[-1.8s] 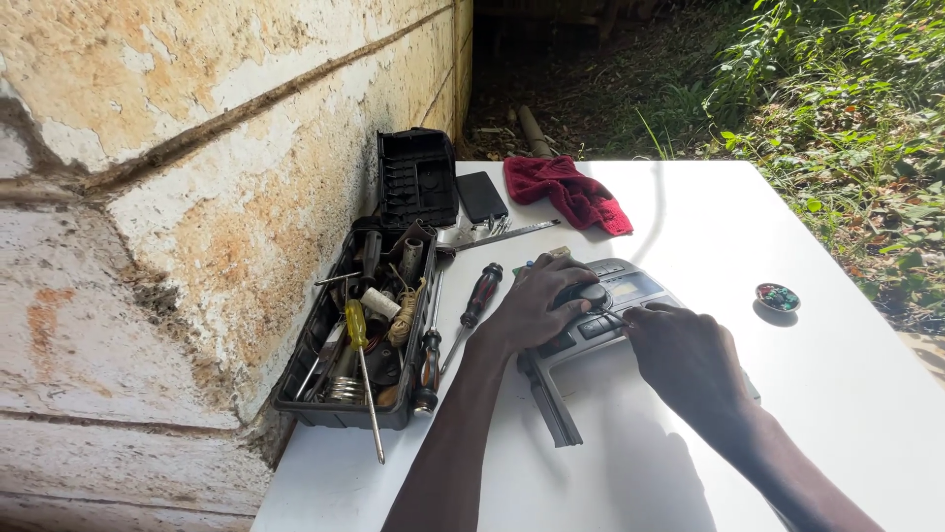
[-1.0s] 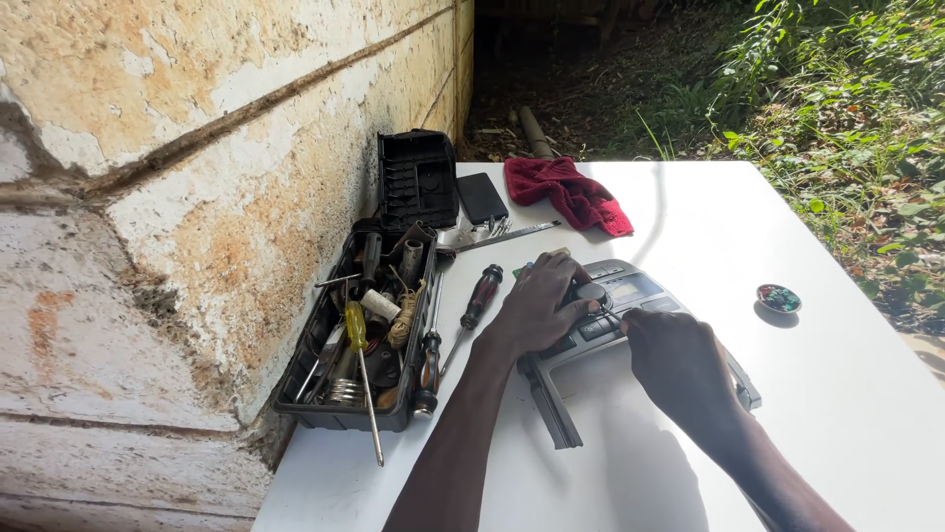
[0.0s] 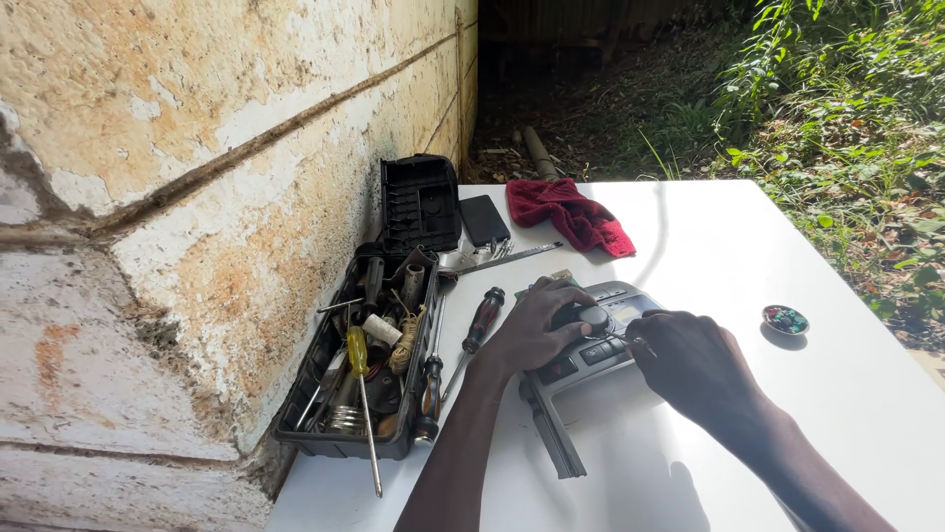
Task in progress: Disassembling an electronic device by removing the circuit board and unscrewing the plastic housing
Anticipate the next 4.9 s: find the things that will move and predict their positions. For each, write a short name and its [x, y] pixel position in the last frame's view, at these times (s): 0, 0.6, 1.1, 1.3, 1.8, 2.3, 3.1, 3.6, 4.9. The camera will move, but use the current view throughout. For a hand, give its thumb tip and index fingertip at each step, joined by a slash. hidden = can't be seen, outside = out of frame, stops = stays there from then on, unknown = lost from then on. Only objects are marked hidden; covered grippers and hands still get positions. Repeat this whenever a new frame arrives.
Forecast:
round black knob: [592, 316] [593, 314] [594, 314] [592, 312] [593, 312] [571, 283] [535, 275] [541, 277] [551, 280]
slim clear tester screwdriver: [626, 340] [621, 338] [625, 350] [625, 351] [625, 350] [630, 347] [613, 322] [624, 326] [650, 309]
left hand: [591, 325]/[599, 302] [594, 331]/[603, 304] [594, 328]/[600, 305] [599, 326]/[597, 304] [590, 325]/[605, 303] [579, 293]/[578, 281] [547, 277]/[541, 261] [556, 283]/[551, 266] [559, 293]/[560, 258]
right hand: [634, 340]/[642, 347] [632, 341]/[637, 350] [630, 356]/[633, 343] [627, 357]/[629, 351] [628, 358]/[626, 353] [635, 354]/[632, 345] [614, 324]/[585, 314] [620, 338]/[595, 322] [645, 318]/[621, 306]

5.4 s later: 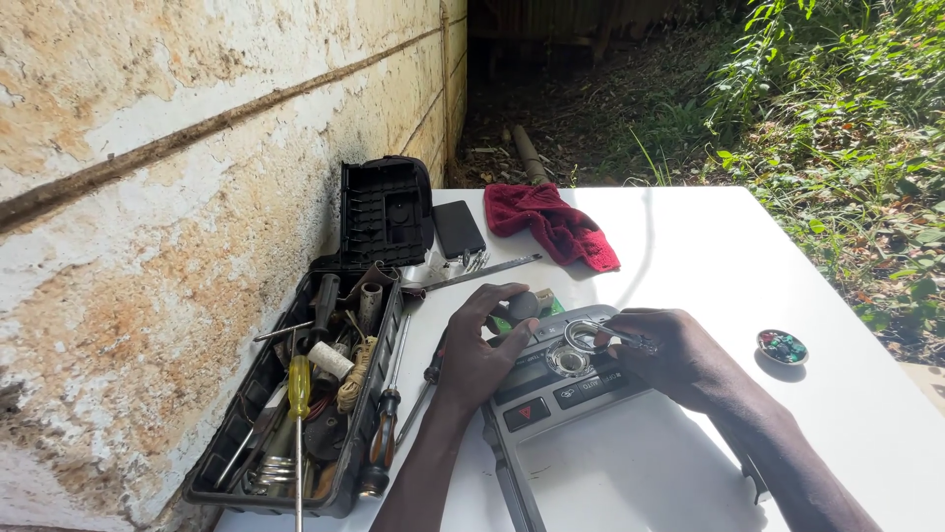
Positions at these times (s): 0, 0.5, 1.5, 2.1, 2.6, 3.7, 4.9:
round black knob: [521, 306] [478, 287] [488, 268] [499, 273] stops
silver trim ring: [585, 335] [557, 274] [499, 278] stops
slim clear tester screwdriver: [628, 338] [587, 276] [507, 233] [503, 245] [586, 255] hidden [421, 350]
red and black screwdriver: [434, 369] [434, 369] [434, 369] [434, 369] [434, 369] [434, 369] [458, 260]
left hand: [535, 323]/[530, 284] [490, 304]/[470, 270] [471, 296]/[441, 256] [462, 303]/[454, 261] [464, 300]/[460, 263] [513, 317]/[533, 313] [528, 332]/[550, 316]
right hand: [622, 344]/[602, 341] [577, 288]/[566, 281] [486, 270]/[489, 262] [492, 272]/[507, 265] [587, 280]/[586, 274] [495, 289]/[504, 285] [517, 260]/[493, 227]

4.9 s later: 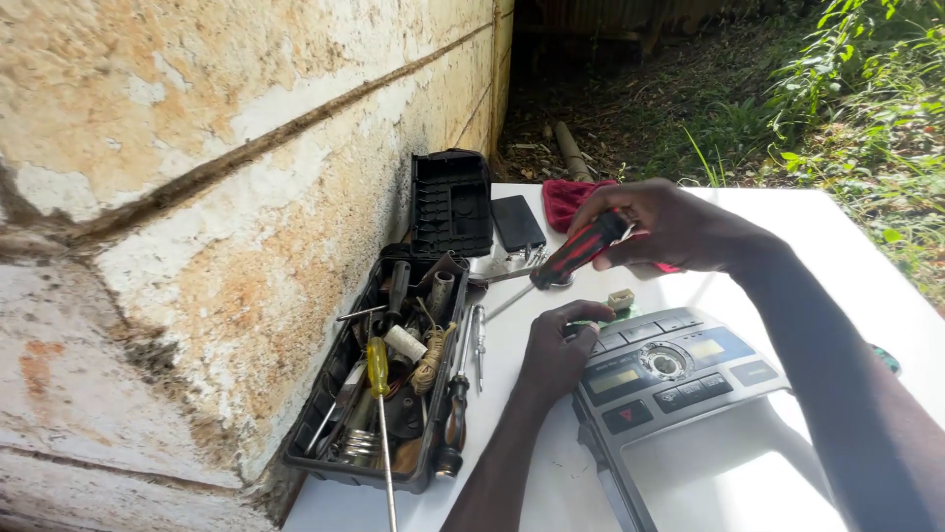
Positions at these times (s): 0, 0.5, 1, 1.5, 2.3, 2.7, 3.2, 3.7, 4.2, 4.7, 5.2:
red and black screwdriver: [565, 260] [750, 207] [698, 254] [699, 256] [707, 260] [708, 261] [715, 264] [719, 265] [724, 265] [703, 266] [702, 264]
left hand: [592, 333]/[616, 318] [626, 290]/[626, 250] [667, 313]/[678, 292] [665, 314]/[676, 308] [669, 322]/[672, 317] [670, 324]/[672, 319] [677, 324]/[675, 325] [663, 313]/[679, 317] [681, 320]/[672, 320] [675, 314]/[668, 317] [683, 315]/[691, 303]
right hand: [595, 260]/[569, 226] [745, 194]/[733, 146] [672, 240]/[674, 191] [659, 250]/[687, 199] [676, 217]/[671, 194] [671, 218]/[670, 193] [668, 202]/[674, 199] [686, 201]/[662, 189] [691, 210]/[673, 169] [665, 221]/[664, 201] [701, 221]/[660, 210]

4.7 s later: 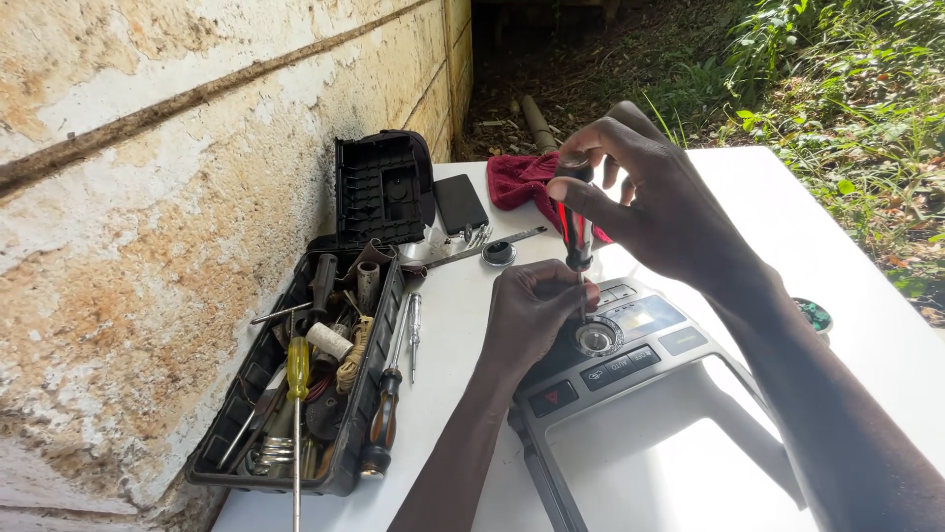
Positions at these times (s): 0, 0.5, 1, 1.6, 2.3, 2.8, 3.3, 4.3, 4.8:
red and black screwdriver: [577, 233] [589, 230] [586, 232] [595, 236] [600, 231] [595, 230] [614, 210] [710, 164] [891, 335]
left hand: [598, 284]/[592, 288] [602, 286]/[615, 272] [608, 287]/[594, 296] [606, 285]/[617, 276] [597, 279]/[612, 273] [601, 285]/[594, 286] [596, 281]/[596, 278] [591, 290]/[597, 296] [594, 284]/[602, 293]
right hand: [554, 187]/[559, 165] [600, 184]/[559, 175] [559, 175]/[561, 163] [562, 191]/[557, 138] [608, 189]/[584, 158] [577, 202]/[569, 154] [605, 169]/[602, 124] [719, 97]/[721, 53] [787, 235]/[782, 249]

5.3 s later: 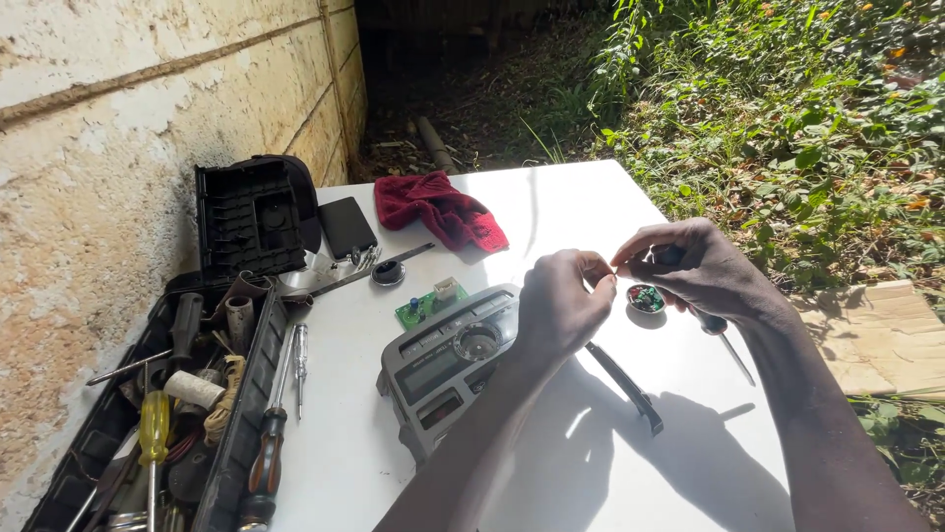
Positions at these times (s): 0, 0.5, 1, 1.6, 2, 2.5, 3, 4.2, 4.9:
gray plastic control panel housing: [475, 369] [475, 369] [475, 369] [475, 369] [474, 375] [462, 347] [466, 318] [366, 252] [356, 260]
green circuit board with buttons: [464, 331] [464, 331] [464, 331] [464, 331] [464, 331] [464, 331] [464, 331] [451, 370] [516, 308]
red and black screwdriver: [704, 313] [716, 290] [698, 287] [683, 340] [658, 359] [657, 357] [656, 354] hidden hidden
left hand: [610, 279]/[616, 283] [571, 294]/[567, 274] [443, 302]/[458, 293] [379, 334]/[376, 347] [375, 344]/[382, 357] [354, 324]/[376, 325] [392, 338]/[374, 286] [344, 323]/[313, 313] [352, 316]/[327, 312]
right hand: [621, 274]/[613, 270] [675, 287]/[664, 286] [660, 299]/[652, 293] [573, 306]/[575, 311] [569, 365]/[541, 319] [556, 336]/[532, 304] [561, 323]/[536, 295] [481, 422]/[449, 369] [510, 355]/[501, 320]

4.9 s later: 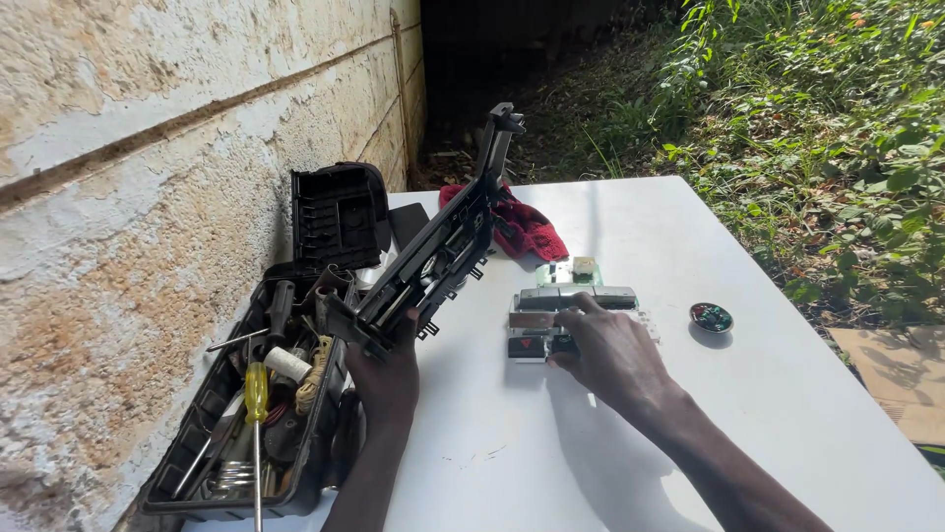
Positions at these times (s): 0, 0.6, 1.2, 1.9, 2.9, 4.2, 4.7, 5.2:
gray plastic control panel housing: [436, 259] [431, 256] [439, 261] [434, 263] [437, 257] [454, 246] [442, 254] [440, 257]
green circuit board with buttons: [576, 315] [597, 267] stops
red and black screwdriver: hidden hidden [591, 339] [614, 389] [575, 234] [316, 295] [284, 331] [320, 340]
left hand: [416, 313]/[393, 307] [434, 312]/[426, 307] [433, 319]/[433, 312] [429, 319]/[422, 324] [433, 313]/[432, 305] [428, 311]/[437, 298] [415, 316]/[415, 302] [427, 312]/[426, 306]
right hand: [562, 362]/[556, 328] [581, 298]/[584, 273] [571, 347]/[566, 329] [567, 408]/[561, 378] [582, 246]/[562, 216] [326, 298]/[300, 279] [318, 329]/[269, 311] [596, 287]/[578, 273]

